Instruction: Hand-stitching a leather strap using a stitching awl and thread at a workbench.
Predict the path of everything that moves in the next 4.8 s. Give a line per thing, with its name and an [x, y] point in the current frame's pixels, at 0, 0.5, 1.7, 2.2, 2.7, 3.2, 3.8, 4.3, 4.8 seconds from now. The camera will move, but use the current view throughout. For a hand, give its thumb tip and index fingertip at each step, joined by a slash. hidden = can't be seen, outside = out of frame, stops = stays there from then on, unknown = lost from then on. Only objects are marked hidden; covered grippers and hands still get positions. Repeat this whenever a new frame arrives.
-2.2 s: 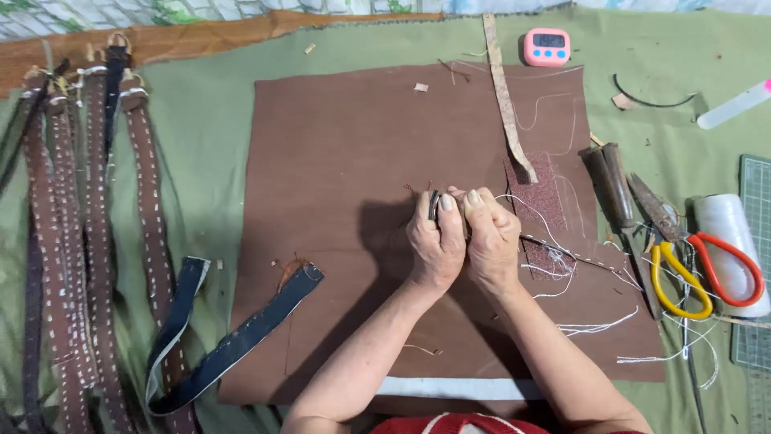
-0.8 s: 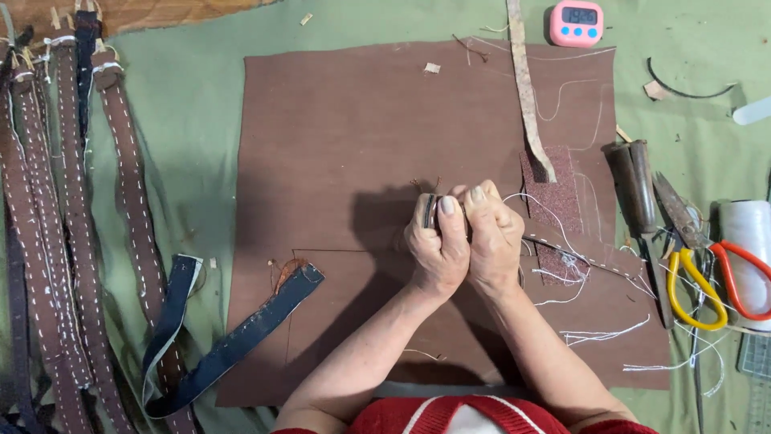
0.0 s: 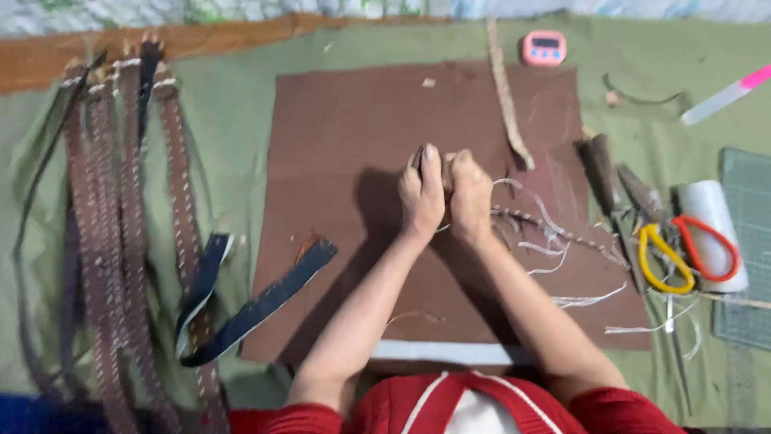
brown stitched leather strap: [512, 215] [507, 215] [468, 219] [451, 302] [437, 308] [440, 316] [436, 319] [419, 326] [429, 327]
wooden-handled stitching awl: [449, 175] [437, 190] [467, 241] [469, 275] [461, 280] [454, 278] [446, 282] [458, 326] [455, 302]
left hand: [429, 149]/[435, 160] [394, 152]/[385, 143] [416, 230]/[417, 208] [417, 257]/[422, 236] [413, 265]/[416, 249] [406, 264]/[409, 251] [387, 256]/[400, 243] [405, 312]/[410, 289] [406, 299]/[405, 286]
right hand: [464, 154]/[448, 182] [430, 196]/[430, 177] [473, 258]/[473, 230] [468, 293]/[466, 262] [465, 301]/[464, 264] [457, 296]/[458, 265] [445, 296]/[441, 273] [467, 312]/[446, 342] [452, 317]/[459, 287]

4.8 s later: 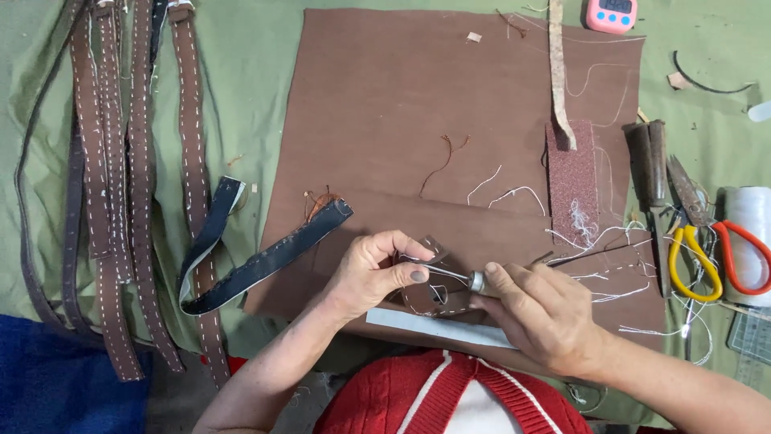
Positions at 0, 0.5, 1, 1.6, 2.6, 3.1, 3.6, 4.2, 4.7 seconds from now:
brown stitched leather strap: [448, 304] [442, 303] [440, 303] [433, 301] [427, 300] [434, 308] [452, 306] [467, 288] [469, 293]
wooden-handled stitching awl: [482, 283] [480, 288] [475, 288] [469, 286] [458, 282] [461, 281] [465, 265] [492, 258] [495, 269]
long white stitching thread: hidden hidden hidden hidden hidden hidden hidden [444, 245] [419, 204]
left hand: [428, 273]/[428, 258] [428, 277]/[429, 263] [424, 286]/[424, 271] [422, 277]/[420, 264] [417, 270]/[414, 259] [423, 268]/[421, 257] [443, 251]/[434, 229] [418, 244]/[425, 239] [354, 182]/[356, 172]
right hand: [476, 298]/[490, 269] [477, 306]/[491, 270] [481, 304]/[475, 285] [470, 309]/[476, 272] [458, 300]/[459, 280] [463, 298]/[464, 279] [467, 278]/[467, 258] [497, 257]/[487, 258] [501, 267]/[492, 266]

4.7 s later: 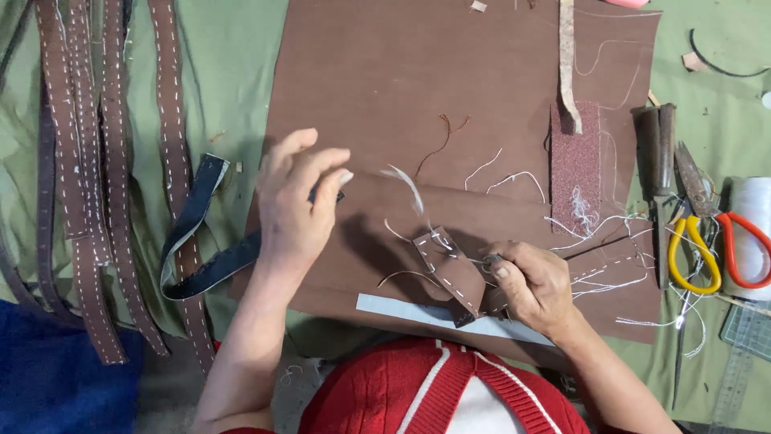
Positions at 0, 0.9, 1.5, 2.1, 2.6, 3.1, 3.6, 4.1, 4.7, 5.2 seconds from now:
brown stitched leather strap: [463, 287] [458, 299] [456, 299] [468, 286] [463, 289] [463, 304] [470, 328] [474, 333] [458, 318] [447, 317]
wooden-handled stitching awl: [492, 263] [490, 276] [484, 280] [497, 267] [494, 267] [490, 285] [494, 306] [500, 315] [510, 294] [499, 293]
long white stitching thread: [412, 193] [450, 261] [459, 262] [430, 236] [433, 304] [427, 320] [442, 344] [466, 313] [477, 295] [463, 281]
left hand: [343, 168]/[344, 156] [430, 248]/[423, 251] [447, 268]/[430, 263] [409, 222]/[405, 211] [445, 253]/[452, 240] [445, 291]/[451, 263] [454, 319]/[459, 293] [454, 307]/[458, 300] [457, 312]/[468, 275] [447, 299]/[450, 277]
right hand: [498, 261]/[488, 259] [494, 276]/[495, 281] [490, 275]/[493, 285] [505, 266]/[505, 273] [497, 268]/[499, 272] [495, 275]/[489, 291] [503, 292]/[497, 318] [513, 307]/[505, 330] [506, 308]/[507, 278] [489, 319]/[486, 281]

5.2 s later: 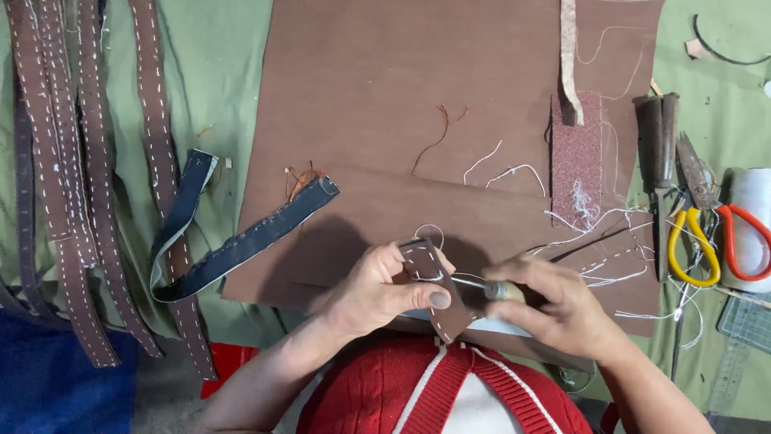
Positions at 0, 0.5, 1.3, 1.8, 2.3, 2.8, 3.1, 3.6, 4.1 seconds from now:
brown stitched leather strap: [448, 317] [462, 342] [452, 334] [408, 228] [436, 196] [446, 192] [464, 199] [430, 208] [421, 206]
wooden-handled stitching awl: [500, 291] [515, 314] [517, 278] [600, 283] [474, 265] [444, 261] [447, 234] [580, 160] [639, 148]
long white stitching thread: [464, 278] [465, 297] [456, 258] [434, 264] [417, 239] [402, 224] [406, 221] [481, 179] [506, 151]
left hand: [448, 299]/[451, 276] [453, 312]/[462, 288] [407, 249]/[413, 245] [271, 167]/[269, 150] [339, 196]/[356, 183] [344, 215]/[358, 199] [365, 223]/[382, 217] [361, 227]/[377, 216] [344, 208]/[352, 217]
right hand: [490, 317]/[487, 278] [533, 321]/[499, 318] [507, 295]/[516, 272] [613, 277]/[601, 274] [474, 283]/[463, 252] [440, 278]/[433, 243] [440, 249]/[436, 216] [573, 163]/[578, 140] [632, 152]/[640, 136]

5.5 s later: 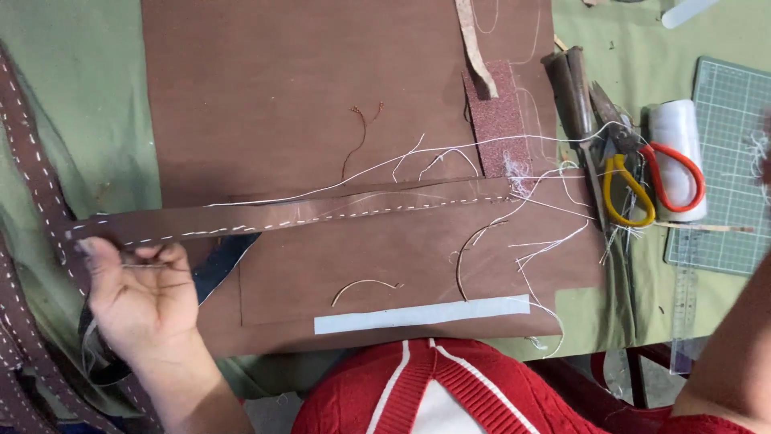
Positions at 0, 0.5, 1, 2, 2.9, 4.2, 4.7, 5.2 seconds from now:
brown stitched leather strap: [307, 212] [311, 211] [467, 206] [513, 197] [514, 199] [511, 196] [499, 182] [488, 179]
wooden-handled stitching awl: hidden [462, 201] [455, 206] [436, 220] [422, 269] [419, 277] [422, 283] [421, 286]
left hand: [97, 242]/[100, 245] [113, 242]/[120, 243] [266, 218]/[258, 220] [390, 231]/[381, 212] [393, 239]/[383, 216] [386, 243]/[375, 228] [385, 247]/[374, 243] [381, 258]/[382, 267]

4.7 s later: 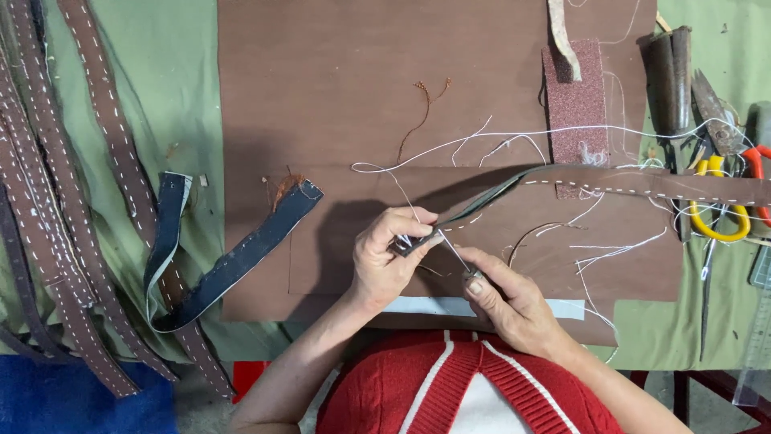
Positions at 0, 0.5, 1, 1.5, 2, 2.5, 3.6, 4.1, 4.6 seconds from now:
brown stitched leather strap: [578, 180] [572, 175] [574, 178] [572, 179] [580, 194] [588, 195] [573, 205] [567, 193] [569, 196]
left hand: [439, 236]/[428, 231] [438, 248]/[439, 258] [432, 244]/[433, 256] [446, 256]/[445, 263] [448, 279]/[412, 229] [451, 231]/[460, 257] [448, 209]/[462, 230] [448, 200]/[464, 225] [457, 198]/[472, 223]
right hand: [474, 280]/[456, 249] [467, 290]/[461, 260] [444, 259]/[441, 242] [462, 259]/[464, 234] [459, 220]/[432, 233] [463, 238]/[438, 222] [487, 200]/[446, 184] [487, 191]/[450, 179] [485, 193]/[453, 179]

